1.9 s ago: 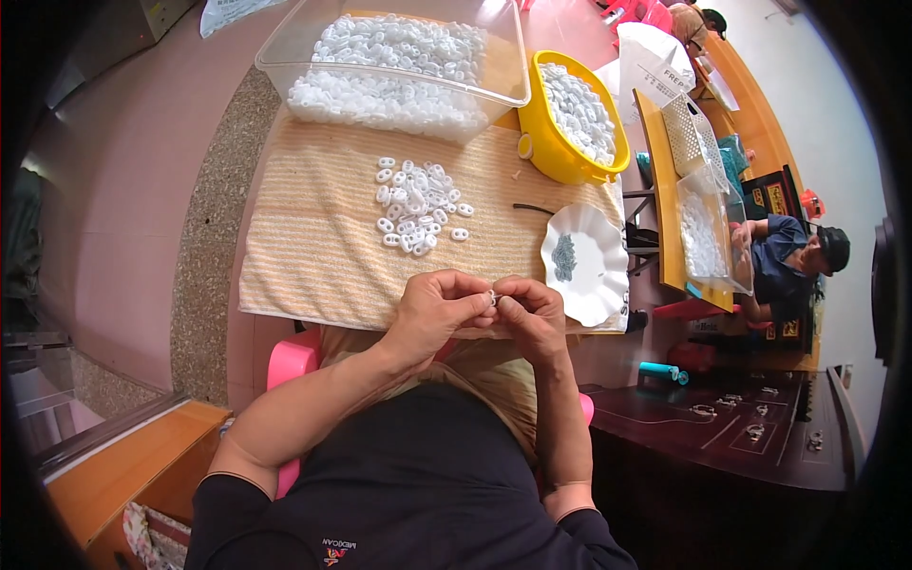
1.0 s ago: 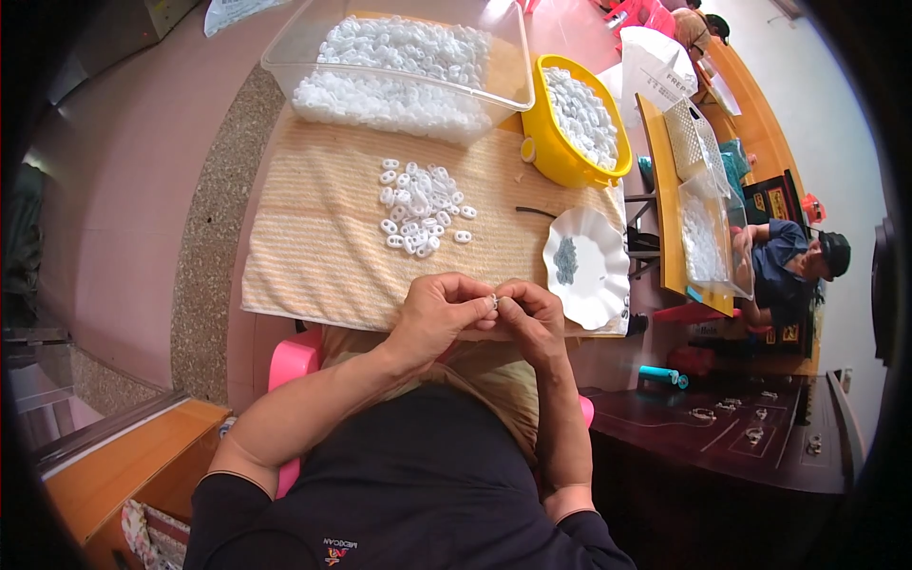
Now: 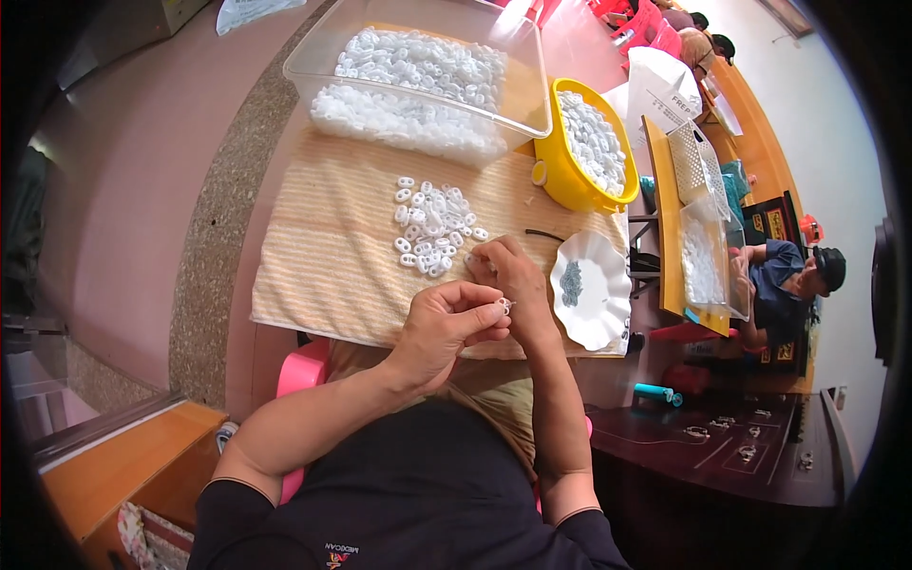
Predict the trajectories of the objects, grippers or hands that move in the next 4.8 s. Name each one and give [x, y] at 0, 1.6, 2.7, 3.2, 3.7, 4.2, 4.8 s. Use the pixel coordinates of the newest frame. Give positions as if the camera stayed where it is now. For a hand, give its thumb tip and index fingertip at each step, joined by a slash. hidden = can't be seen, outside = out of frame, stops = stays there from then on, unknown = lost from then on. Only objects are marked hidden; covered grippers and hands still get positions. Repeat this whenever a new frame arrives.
white oval plastic cord-lock shell: hidden [500, 285] [503, 289] [502, 294] [501, 300] [500, 302] [495, 304]
small translucent plastic cord-lock insert: [506, 305] hidden [485, 291] [483, 295] stops
right hand: [480, 277]/[487, 257] [501, 293]/[501, 272] [502, 297]/[500, 276] [502, 305]/[499, 282] [499, 311]/[497, 287] [496, 315]/[494, 291] [493, 317]/[491, 292]

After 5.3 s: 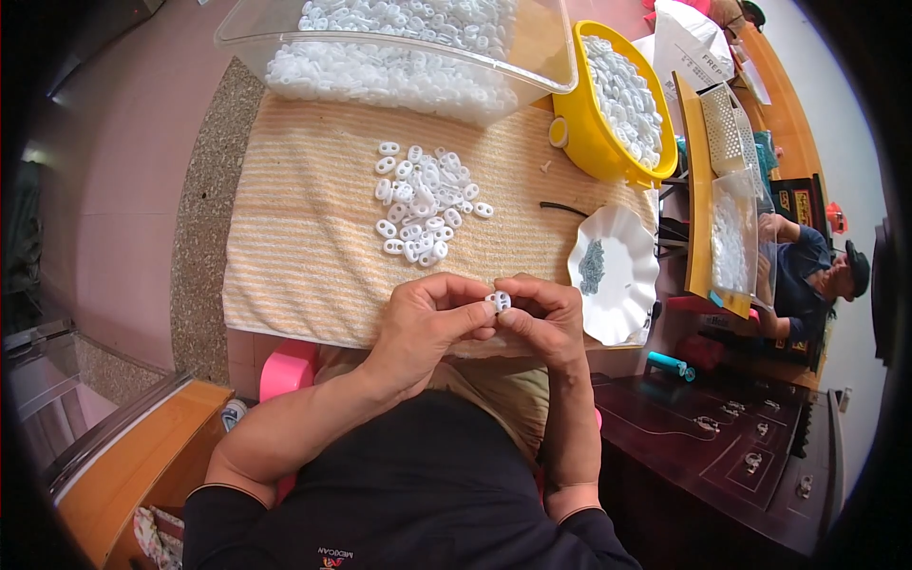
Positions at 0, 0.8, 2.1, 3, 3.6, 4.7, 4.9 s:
white oval plastic cord-lock shell: [502, 301] [511, 307] [529, 306] hidden hidden hidden hidden
left hand: [489, 303]/[492, 294] [495, 310]/[496, 302] [505, 324]/[499, 324] outside outside [582, 392]/[587, 386] [560, 343]/[561, 333]
right hand: [498, 315]/[496, 285] [506, 322]/[502, 287] [525, 307]/[532, 293] [688, 155]/[688, 146] [597, 261]/[602, 250] [474, 212]/[477, 197] [475, 218]/[478, 205]

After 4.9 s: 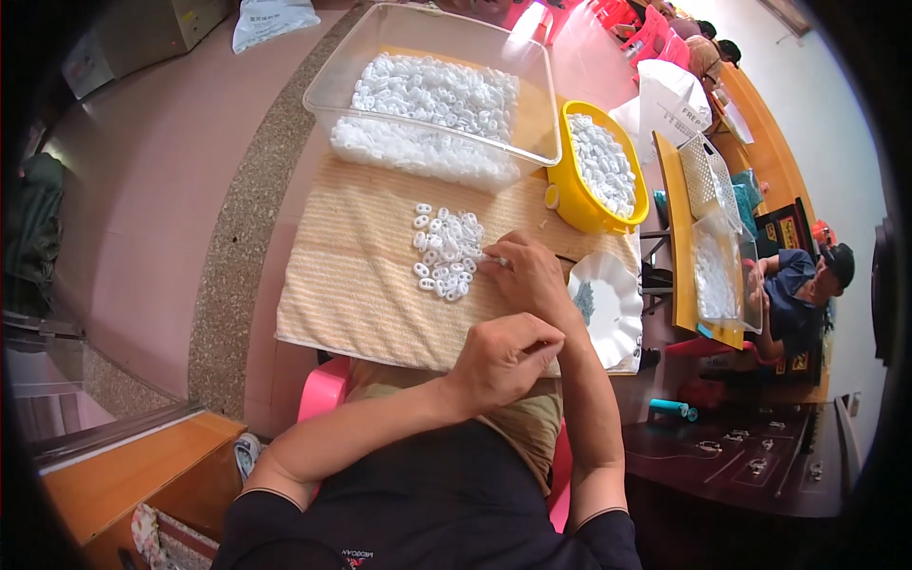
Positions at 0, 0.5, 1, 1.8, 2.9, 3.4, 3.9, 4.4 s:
small translucent plastic cord-lock insert: hidden hidden hidden [482, 258] [512, 279] [513, 281] [514, 282] [509, 271]
left hand: [557, 348]/[558, 340] [530, 315]/[529, 306] [513, 293]/[513, 288] [475, 247]/[474, 244] [507, 273]/[508, 268] [507, 277]/[510, 271] [507, 279]/[513, 274] [500, 269]/[506, 260]
right hand: [488, 266]/[490, 256] [498, 267]/[502, 259] [504, 269]/[511, 263] [493, 269]/[494, 258] [516, 285]/[510, 271] [522, 281]/[512, 280] [525, 278]/[513, 281] [566, 304]/[567, 301]

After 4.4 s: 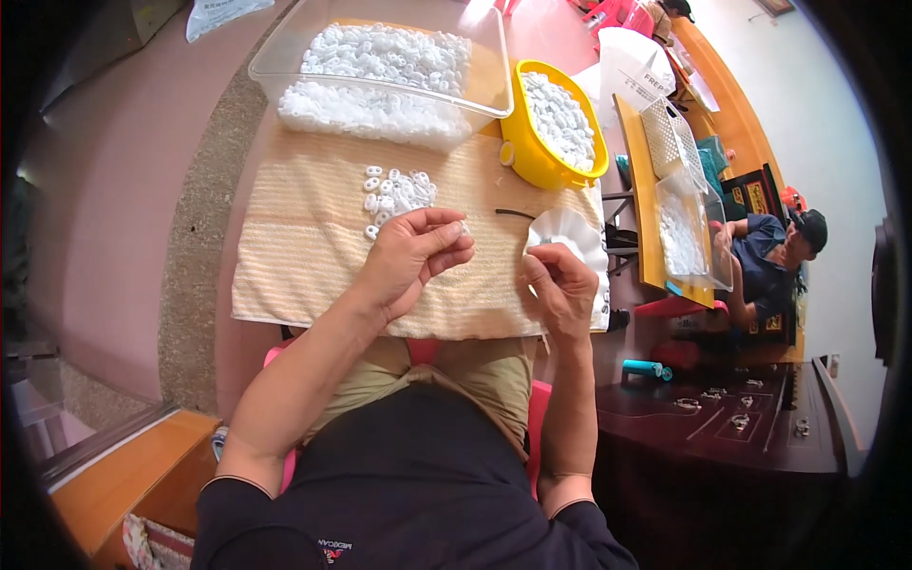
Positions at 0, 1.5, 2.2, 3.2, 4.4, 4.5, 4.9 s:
small translucent plastic cord-lock insert: [465, 228] [471, 241] hidden [474, 247] [500, 280] [496, 280] hidden
tiny metal spring: hidden hidden hidden [555, 261] [504, 271] stops
left hand: [454, 226]/[461, 218] [466, 241]/[469, 234] unknown
right hand: [527, 260]/[528, 257] [559, 283]/[558, 275] [561, 264]/[562, 255] [560, 265]/[561, 260] [514, 273]/[512, 262] [508, 274]/[506, 263] [505, 272]/[504, 260]

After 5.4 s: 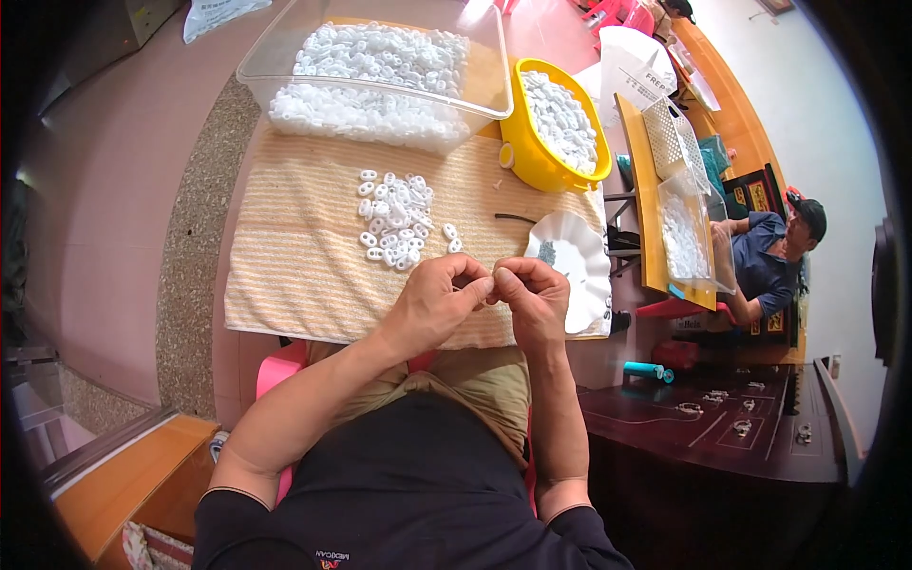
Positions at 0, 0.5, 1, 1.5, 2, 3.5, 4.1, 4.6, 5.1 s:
left hand: [489, 282]/[489, 286] [487, 272]/[488, 281] [486, 272]/[487, 281] [487, 269]/[484, 279] [489, 273]/[485, 280] [473, 252]/[471, 261] [481, 260]/[478, 269] [481, 255]/[478, 273] [478, 259]/[469, 269]
right hand: [501, 272]/[499, 268] [502, 273]/[503, 261] [503, 275]/[506, 265] [499, 272]/[503, 266] [499, 274]/[503, 267] [505, 254]/[499, 250] [491, 263]/[483, 266] stops

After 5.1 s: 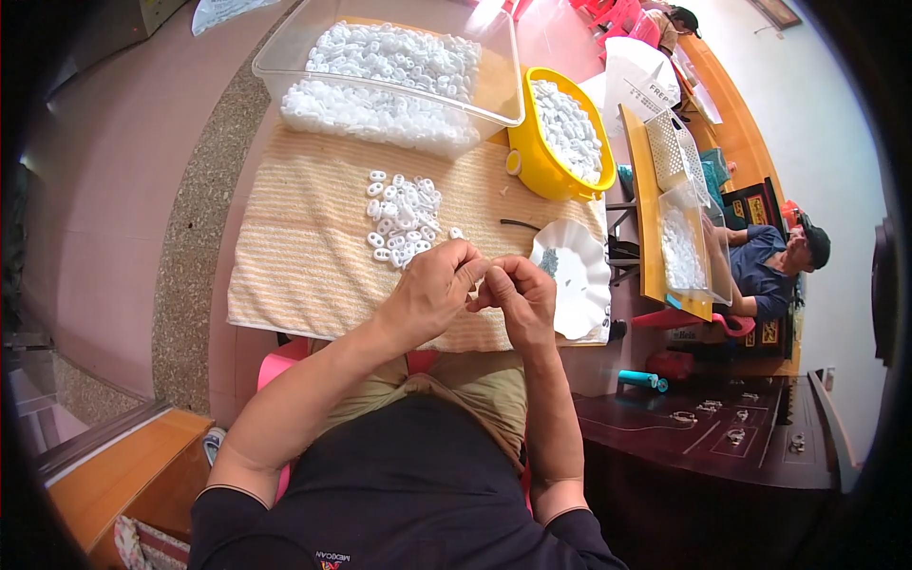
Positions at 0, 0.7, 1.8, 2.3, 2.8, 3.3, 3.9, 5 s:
left hand: [484, 264]/[475, 272] [484, 263]/[474, 270] [483, 262]/[475, 271] [481, 258]/[468, 277] [484, 265]/[479, 290] [485, 270]/[474, 294] [491, 269]/[484, 301] [490, 280]/[481, 283]
right hand: [493, 268]/[484, 273] [491, 270]/[481, 270] [491, 270]/[485, 275] [489, 277]/[490, 275] [491, 281]/[495, 276] [490, 288]/[495, 281] [493, 290]/[491, 288] [500, 283]/[489, 289]

